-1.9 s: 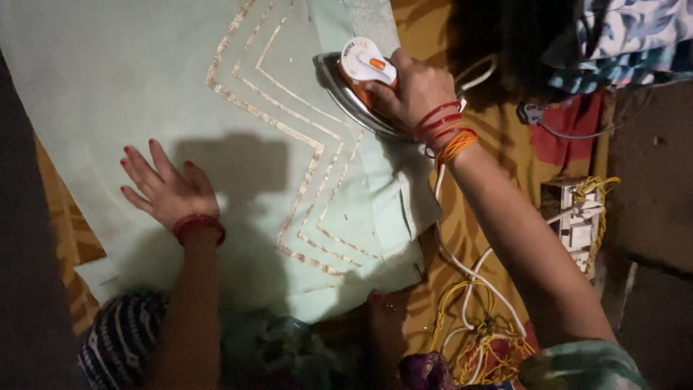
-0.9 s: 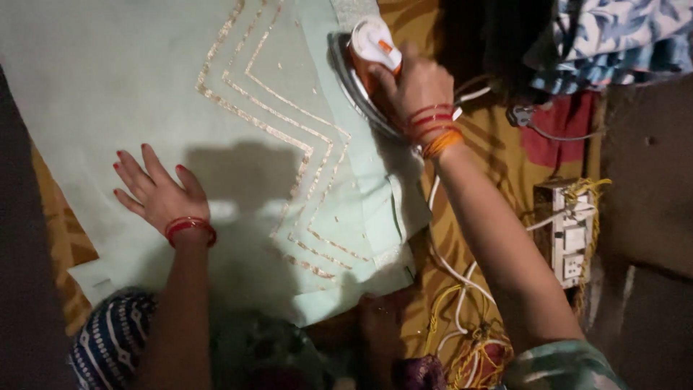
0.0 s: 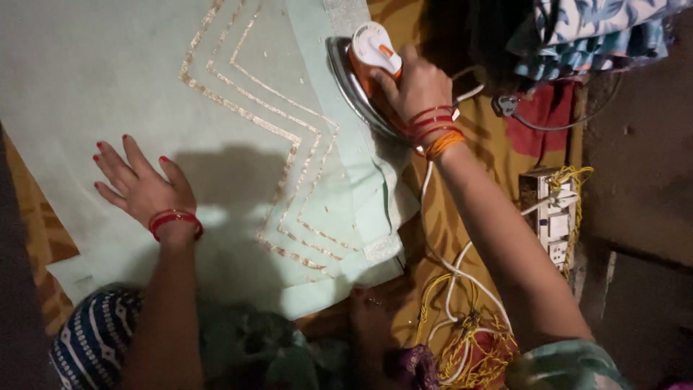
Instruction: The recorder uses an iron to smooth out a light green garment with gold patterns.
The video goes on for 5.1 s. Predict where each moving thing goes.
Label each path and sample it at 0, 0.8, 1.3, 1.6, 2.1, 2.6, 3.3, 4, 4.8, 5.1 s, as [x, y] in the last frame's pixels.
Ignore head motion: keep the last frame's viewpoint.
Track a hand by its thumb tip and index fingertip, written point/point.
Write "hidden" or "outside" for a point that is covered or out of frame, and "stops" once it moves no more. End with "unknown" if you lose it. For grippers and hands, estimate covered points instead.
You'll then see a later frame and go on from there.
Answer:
orange and white electric iron: [388, 89] [379, 84] [342, 28] [341, 57] [313, 63] [337, 87] [566, 182] [525, 138] [509, 118] [509, 118]
left hand: [163, 161]/[123, 139] [164, 161]/[126, 140] [165, 160]/[128, 140] [165, 163]/[128, 142] [167, 161]/[130, 140] [173, 162]/[138, 142] [176, 167]/[140, 146] [171, 172]/[134, 147] [198, 175]/[163, 148] [226, 205]/[197, 174]
right hand: [373, 73]/[404, 63] [364, 68]/[389, 54] [322, 18]/outside [317, 44]/[345, 26] [286, 56]/[303, 29] [317, 87]/[325, 67] [572, 186]/[581, 169] [536, 147]/[534, 148] [363, 202]/[374, 171] [344, 209]/[353, 173]

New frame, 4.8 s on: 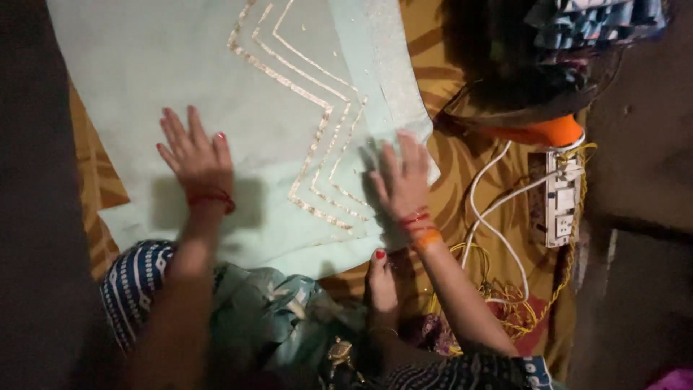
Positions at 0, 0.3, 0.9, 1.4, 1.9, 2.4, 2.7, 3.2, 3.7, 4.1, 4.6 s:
light green garment with gold zigzag pattern: [251, 119] [251, 119] [251, 119] [246, 69] [231, 55] [234, 97] [214, 89] [245, 85] [254, 95] [271, 106] [262, 116]
left hand: [219, 137]/[187, 107] [243, 168]/[217, 135] [244, 185]/[217, 146] [173, 127]/[155, 105] [111, 59]/[94, 56] [69, 155]/[88, 152] [39, 135]/[39, 119] [93, 121]/[80, 78] [184, 177]/[182, 155] [226, 181]/[227, 178] [248, 199]/[229, 190]
right hand: [373, 173]/[387, 142] [354, 180]/[366, 146] [359, 185]/[368, 153] [315, 102]/[324, 99] [240, 41]/[234, 26] [252, 64]/outside [259, 16]/outside [315, 81]/[305, 70] [328, 175]/[320, 156] [365, 158]/[365, 144] [383, 167]/[386, 154]

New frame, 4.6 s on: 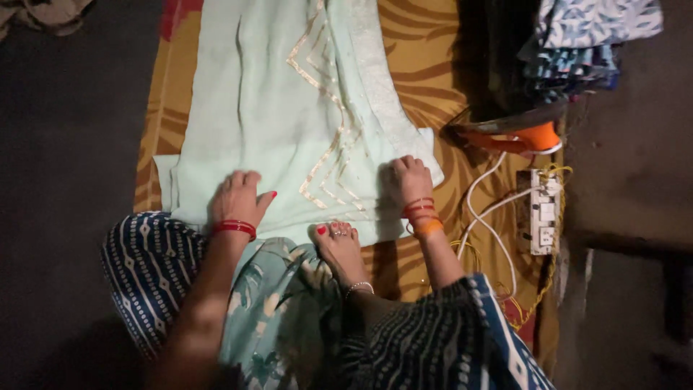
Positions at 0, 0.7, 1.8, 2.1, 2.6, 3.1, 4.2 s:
light green garment with gold zigzag pattern: [292, 130] [293, 111] [279, 29] [274, 54] [263, 86] [265, 84] [295, 68]
left hand: [275, 199]/[258, 191] [276, 219]/[237, 169] outside outside [239, 31]/[209, 2] [265, 47]/[239, 15] [168, 39]/[136, 8]
right hand: [390, 181]/[392, 169] [401, 181]/[398, 169] outside outside outside [394, 67]/[404, 61] unknown

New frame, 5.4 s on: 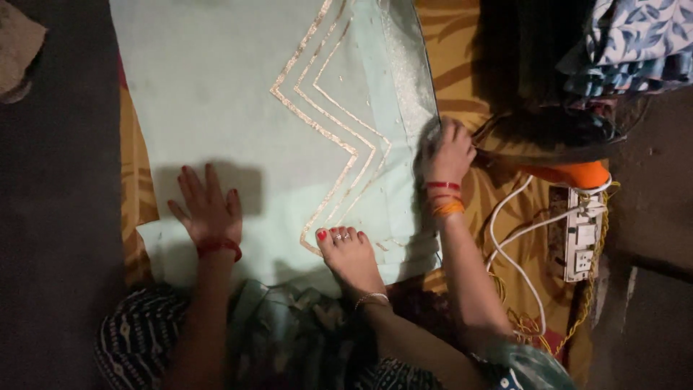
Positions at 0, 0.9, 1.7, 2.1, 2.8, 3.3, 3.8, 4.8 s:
orange and white electric iron: [554, 149] [538, 140] [322, 159] [211, 147] [233, 146] [183, 88] [218, 117] [267, 99]
left hand: [230, 191]/[205, 167] [277, 180]/[256, 152] [180, 201]/[135, 183] [179, 196]/[125, 184] [184, 193]/[135, 180] [175, 187]/[127, 172] [189, 169]/[141, 148] [193, 172]/[148, 148]
right hand: [423, 144]/[440, 119] [321, 239]/[320, 232] [300, 170]/[295, 141] [139, 163]/[148, 125] [172, 169]/[193, 135] [117, 90]/[151, 71] [155, 124]/[183, 98] [217, 94]/[253, 83]

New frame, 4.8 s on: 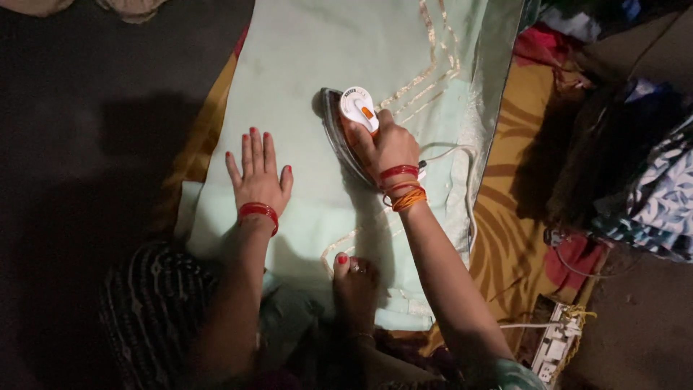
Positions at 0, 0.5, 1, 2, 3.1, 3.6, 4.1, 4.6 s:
orange and white electric iron: [366, 135] [388, 68] [395, 151] [386, 158] [357, 151] [340, 66] [332, 155] [309, 88]
right hand: [352, 124]/[380, 126] [380, 45]/[399, 51] [385, 140]/[409, 137] [372, 158]/[389, 136] [338, 149]/[356, 129] [316, 51]/[343, 48] [312, 153]/[332, 131] [283, 76]/[310, 66]

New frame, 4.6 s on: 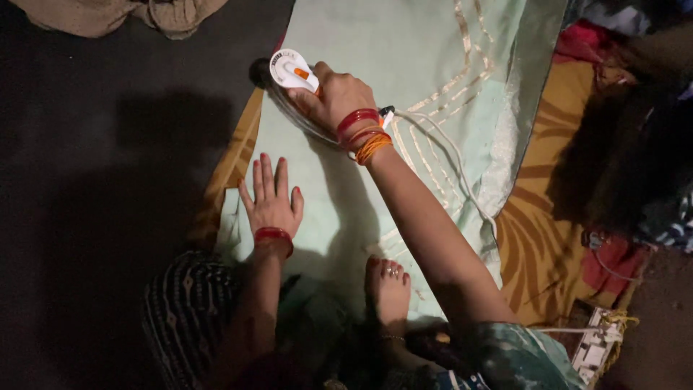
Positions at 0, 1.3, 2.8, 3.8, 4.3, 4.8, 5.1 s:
orange and white electric iron: [316, 103] [415, 152] [441, 170] [432, 170] [437, 166] [474, 149] [473, 134]
light green garment with gold zigzag pattern: [388, 157] [388, 157] [388, 157] [364, 174] [369, 180] [375, 189] [365, 186]
left hand: [295, 189]/[280, 158] [292, 190]/[277, 160] [347, 190]/[344, 170] [436, 184]/[450, 131] [440, 186]/[466, 134] [479, 166]/[520, 115] [489, 144]/[505, 114]
right hand: [288, 94]/[316, 80] [408, 140]/[432, 137] [488, 174]/[491, 173] [536, 113]/[547, 113] unknown

